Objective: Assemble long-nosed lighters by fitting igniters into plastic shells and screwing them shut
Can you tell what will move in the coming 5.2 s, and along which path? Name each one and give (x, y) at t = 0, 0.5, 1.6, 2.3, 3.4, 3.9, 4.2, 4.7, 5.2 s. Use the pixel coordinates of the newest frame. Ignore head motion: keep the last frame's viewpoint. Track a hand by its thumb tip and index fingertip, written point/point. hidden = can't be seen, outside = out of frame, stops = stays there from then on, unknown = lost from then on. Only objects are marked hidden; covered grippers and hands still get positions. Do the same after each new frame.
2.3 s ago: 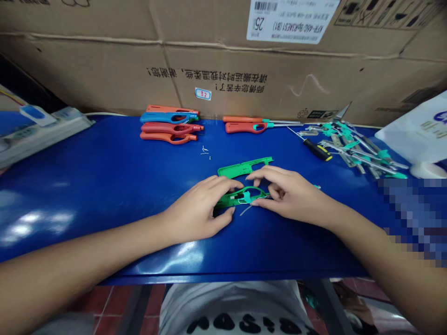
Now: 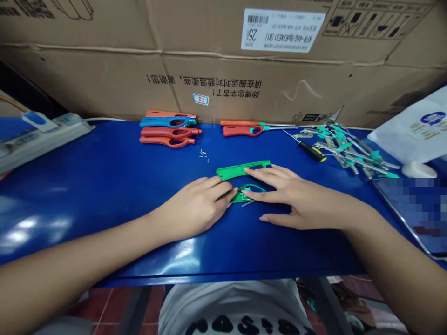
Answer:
small clear fuel tank: hidden hidden hidden hidden hidden hidden hidden (281, 140) (232, 182)
left hand: (231, 204)/(236, 193) (229, 204)/(239, 191) (225, 204)/(243, 200) (225, 204)/(245, 203) (228, 204)/(243, 193) (220, 205)/(242, 197) (220, 204)/(242, 197) (235, 198)/(244, 186) (237, 191)/(235, 185)
right hand: (264, 218)/(242, 197) (268, 215)/(244, 189) (267, 205)/(257, 204) (265, 209)/(253, 205) (280, 174)/(280, 176) (296, 154)/(287, 148) unknown

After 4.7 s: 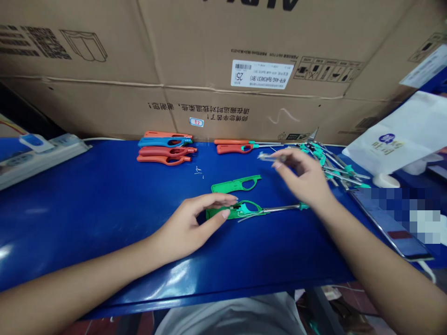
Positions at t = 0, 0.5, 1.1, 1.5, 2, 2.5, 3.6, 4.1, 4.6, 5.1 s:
small clear fuel tank: (269, 158) (228, 197) (225, 209) stops
right hand: (277, 164)/(272, 158) (246, 221)/(224, 219) (248, 215)/(247, 217) (242, 210)/(245, 215) (241, 213)/(246, 214) (242, 211)/(246, 216) stops

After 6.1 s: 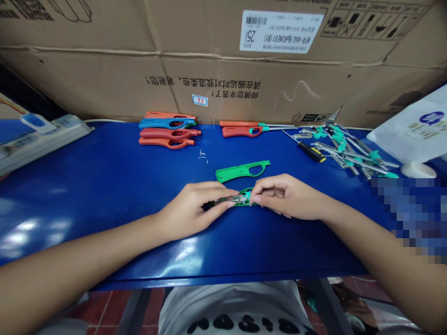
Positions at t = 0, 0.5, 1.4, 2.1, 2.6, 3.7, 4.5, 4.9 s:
right hand: (249, 200)/(254, 206) (248, 202)/(253, 206) (249, 201)/(254, 206) (248, 202)/(254, 207) (249, 202)/(254, 206) (249, 198)/(252, 205) (247, 198)/(249, 200) (245, 195)/(248, 197)

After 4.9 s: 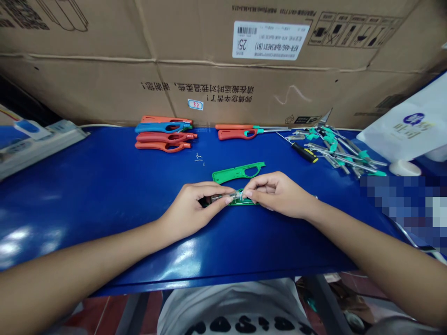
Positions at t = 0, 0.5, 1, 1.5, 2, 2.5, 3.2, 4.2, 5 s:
left hand: (232, 199)/(237, 194) (231, 197)/(235, 192) (232, 198)/(236, 193) (232, 197)/(235, 192) (231, 198)/(235, 193) (227, 201)/(234, 193) (224, 205)/(231, 199) (224, 202)/(231, 201) (220, 202)/(225, 201)
right hand: (241, 196)/(244, 199) (240, 194)/(244, 196) (239, 197)/(243, 196) (240, 192)/(244, 195) (241, 193)/(245, 195) (247, 187)/(244, 189) (250, 190)/(245, 192) (257, 212)/(237, 198) (261, 196)/(244, 179)

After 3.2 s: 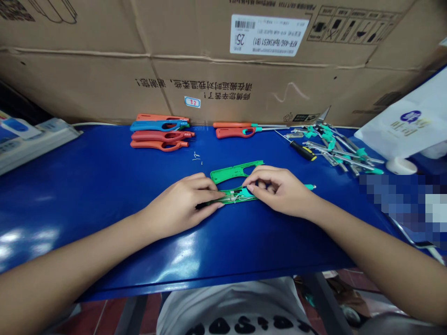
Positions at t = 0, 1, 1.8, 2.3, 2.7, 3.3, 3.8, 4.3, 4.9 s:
green shell cover half: (236, 171) (236, 171) (236, 171) (236, 171) (236, 171) (235, 171) (235, 172) (236, 173) (236, 192)
left hand: (222, 204)/(230, 198) (223, 202)/(230, 200) (219, 201)/(224, 200) (223, 209)/(242, 198) (225, 212)/(242, 200) (226, 212)/(242, 200) (222, 200)/(234, 187) (217, 189)/(227, 172) (219, 202)/(225, 190)
right hand: (248, 189)/(244, 191) (256, 212)/(236, 197) (260, 195)/(242, 178) (256, 196)/(252, 197) (255, 197)/(252, 199) (255, 179)/(247, 179) (260, 174)/(254, 172) (256, 168)/(258, 168) (249, 200)/(241, 183)

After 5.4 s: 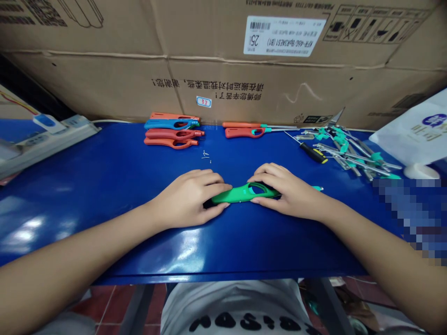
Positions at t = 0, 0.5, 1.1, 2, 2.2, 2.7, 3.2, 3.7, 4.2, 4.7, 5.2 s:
green lighter body with metal nozzle: (243, 198) (243, 198) (243, 199) (241, 195) (242, 197) (244, 188) (243, 186) (242, 185) (242, 190) (241, 194) (240, 200)
green shell cover half: (242, 194) (241, 193) (241, 196) (240, 192) (241, 194) (244, 186) (243, 183) (242, 183) (242, 188) (242, 192) (240, 198)
left hand: (227, 203)/(234, 192) (227, 203)/(233, 193) (228, 206)/(235, 194) (231, 202)/(234, 191) (231, 203)/(235, 194) (228, 194)/(231, 185) (228, 192)/(230, 186) (228, 191)/(229, 185) (231, 195)/(234, 192) (231, 190)/(233, 185) (237, 210)/(234, 200)
right hand: (253, 201)/(247, 187) (253, 200)/(247, 188) (253, 202)/(249, 190) (257, 201)/(246, 193) (257, 202)/(246, 197) (261, 194)/(258, 189) (262, 189)/(260, 185) (264, 189)/(263, 186) (259, 195)/(254, 190) (256, 189)/(249, 190) (253, 206)/(246, 198)

